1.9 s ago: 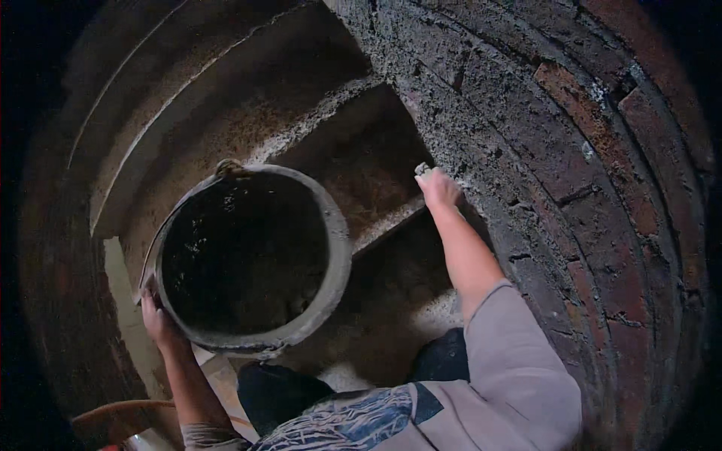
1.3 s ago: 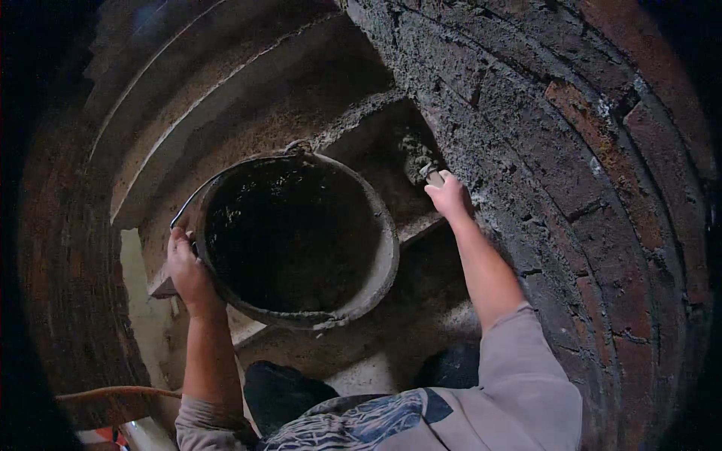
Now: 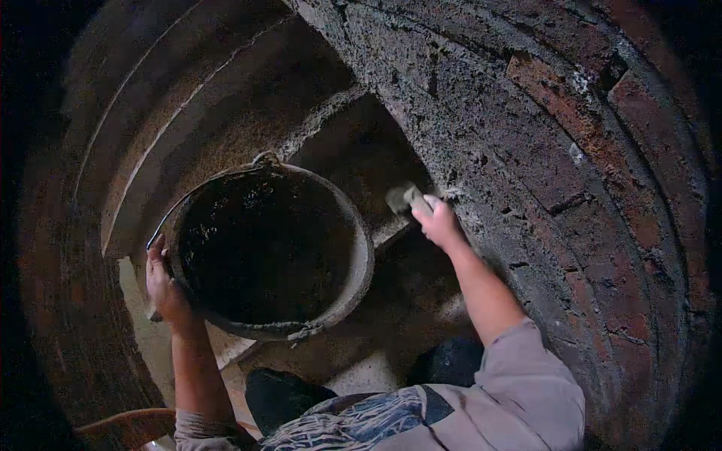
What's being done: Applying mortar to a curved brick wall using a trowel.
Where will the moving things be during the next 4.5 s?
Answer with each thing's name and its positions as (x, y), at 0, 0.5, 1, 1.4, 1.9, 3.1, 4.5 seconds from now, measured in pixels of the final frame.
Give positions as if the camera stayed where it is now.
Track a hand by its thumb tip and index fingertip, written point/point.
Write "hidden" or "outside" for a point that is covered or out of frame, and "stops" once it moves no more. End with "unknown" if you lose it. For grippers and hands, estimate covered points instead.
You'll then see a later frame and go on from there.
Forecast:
steel trowel with pale handle: (407, 197) (452, 224) (402, 170) (402, 169) (353, 218) (423, 194) (405, 165)
left hand: (158, 252)/(164, 239) (158, 272)/(169, 251) (162, 275)/(164, 257) (161, 265)/(168, 247) (161, 248)/(173, 235) stops
right hand: (417, 206)/(419, 207) (469, 245)/(475, 234) (407, 183)/(413, 176) (404, 183)/(411, 172) (400, 232)/(396, 207) (433, 204)/(440, 196) (413, 185)/(420, 167)

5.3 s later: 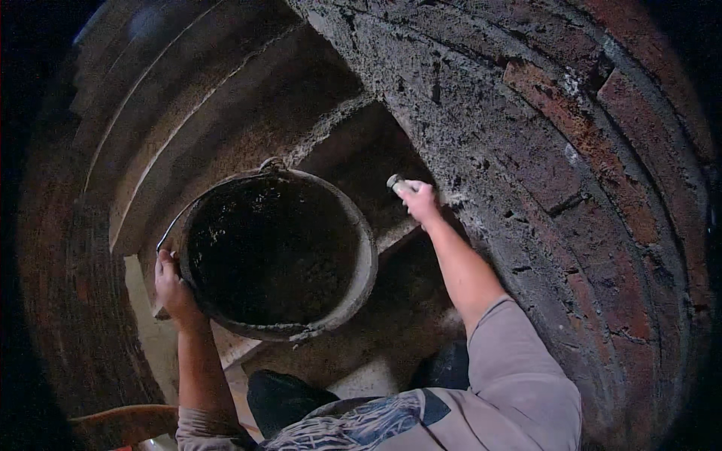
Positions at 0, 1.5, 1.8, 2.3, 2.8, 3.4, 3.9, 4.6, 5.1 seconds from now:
gray mortar bucket: (276, 254) (282, 252) (281, 252) (288, 258) (294, 281) (320, 305) (313, 309) (141, 209) (160, 128)
steel trowel with pale handle: (394, 182) (394, 161) (421, 190) (459, 262) (410, 214) (410, 219) (418, 222) (421, 206) (310, 49)
left hand: (163, 251)/(178, 246) (168, 251)/(182, 241) (167, 253)/(178, 242) (177, 277)/(188, 265) (195, 315)/(208, 309) (218, 329)/(230, 328) (211, 339)/(223, 335) (66, 153)/(67, 157) (86, 126)/(89, 122)
right hand: (399, 188)/(400, 184) (399, 172)/(399, 161) (420, 173)/(432, 174) (481, 259)/(486, 258) (418, 200)/(431, 198) (419, 211)/(429, 210) (418, 234)/(426, 239) (437, 211)/(454, 214) (322, 56)/(337, 52)

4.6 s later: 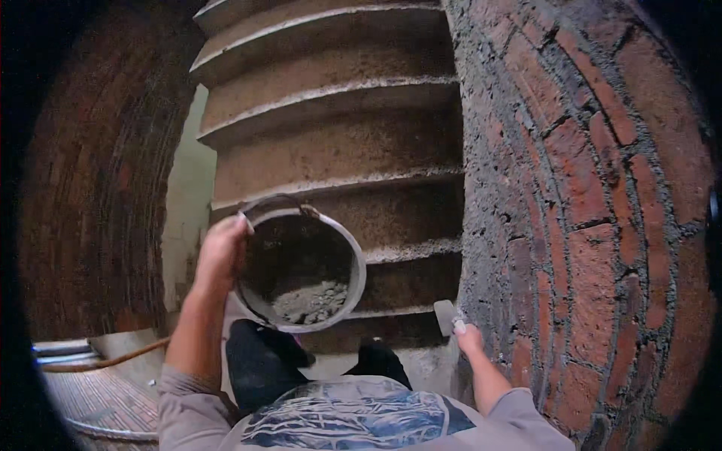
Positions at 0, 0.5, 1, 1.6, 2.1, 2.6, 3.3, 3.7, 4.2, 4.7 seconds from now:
gray mortar bucket: (299, 268) (302, 156) (306, 162) stops
steel trowel with pale handle: (450, 319) (457, 208) (464, 142) (429, 163) (427, 141) (406, 203) (410, 201) (432, 175) (445, 174) (456, 173)
left hand: (241, 221)/(247, 232) (230, 138)/(236, 137) (361, 243)/(371, 217) (383, 279)/(385, 266) (386, 298)/(388, 288) (386, 303)/(389, 295) unknown
right hand: (456, 329)/(462, 331) (461, 235)/(469, 228) (469, 161)/(467, 152) (446, 163)/(443, 166) (442, 162)/(439, 152) (417, 230)/(418, 228) (396, 211)/(400, 216) (419, 183)/(421, 188) (430, 197)/(432, 200) (431, 205)/(433, 209)

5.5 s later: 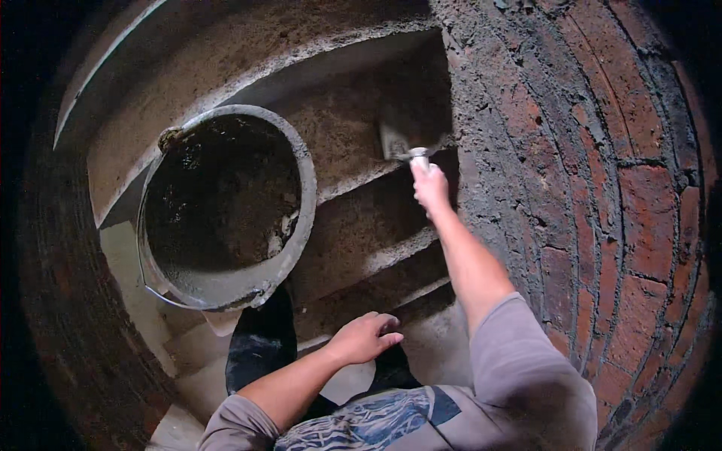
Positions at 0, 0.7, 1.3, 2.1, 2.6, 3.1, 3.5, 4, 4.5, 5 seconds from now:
steel trowel with pale handle: (404, 147) (379, 124) (401, 112) (449, 148) (444, 127) (356, 112) (380, 117) (412, 118) (413, 110) (418, 107)
right hand: (416, 166)/(422, 178) (383, 134)/(393, 143) (408, 130)/(411, 140) (455, 166)/(468, 173) (442, 141)/(455, 147) (410, 160)/(412, 145) (397, 172)/(401, 164) (416, 128)/(411, 137) (414, 112)/(404, 122) (422, 127)/(410, 138)

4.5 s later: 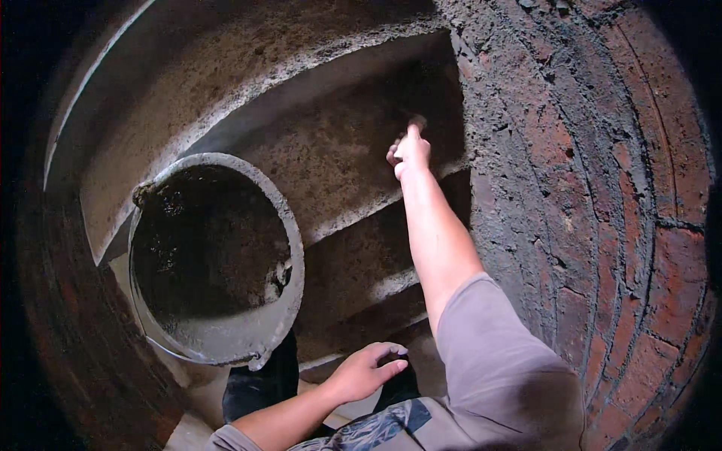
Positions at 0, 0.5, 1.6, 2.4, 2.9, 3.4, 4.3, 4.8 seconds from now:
steel trowel with pale handle: (415, 123) (420, 120) (431, 167) (453, 158) (451, 148) (425, 131) (401, 299) (464, 293)
left hand: (401, 364)/(400, 354) (399, 362)/(400, 351) (412, 371)/(412, 361) (412, 378)/(411, 368) (408, 385)/(409, 376) (424, 383)/(422, 372) (405, 394)/(406, 385) (410, 391)/(411, 382)
right hand: (416, 125)/(406, 137) (426, 144)/(413, 157) (448, 187)/(462, 188) (461, 175)/(472, 178) (463, 174)/(477, 173) (473, 198)/(489, 184) (420, 326)/(429, 321) (466, 320)/(475, 315)

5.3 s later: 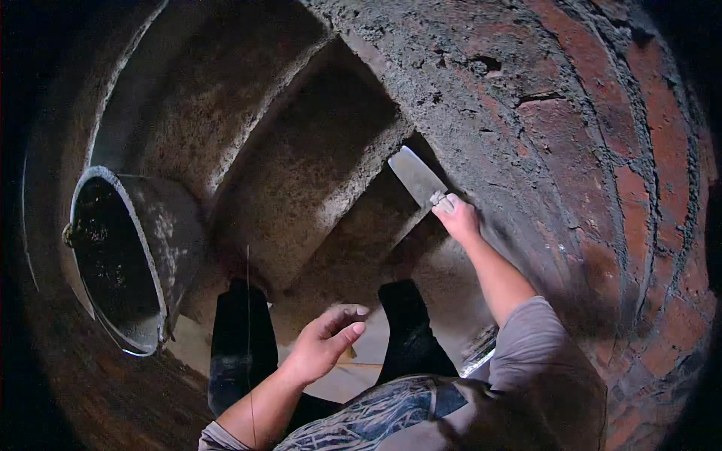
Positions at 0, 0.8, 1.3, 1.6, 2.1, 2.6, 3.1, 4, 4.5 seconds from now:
steel trowel with pale handle: (423, 183) (401, 135) (380, 192) (387, 166) (416, 189) (411, 189) (406, 186) (412, 170) (419, 164)
left hand: (358, 325)/(363, 312) (362, 325)/(364, 312) (350, 323)/(355, 311) (346, 326)/(350, 314) (347, 320)/(352, 309) (343, 314)/(348, 303) (350, 306)/(355, 299) (353, 311)/(358, 302) (355, 311)/(359, 301)
right hand: (439, 210)/(450, 204) (423, 170)/(434, 164) (406, 213)/(420, 204) (407, 183)/(423, 179) (427, 231)/(434, 217) (416, 226)/(425, 215) (417, 219)/(418, 215) (415, 197)/(420, 195) (426, 193)/(430, 192)

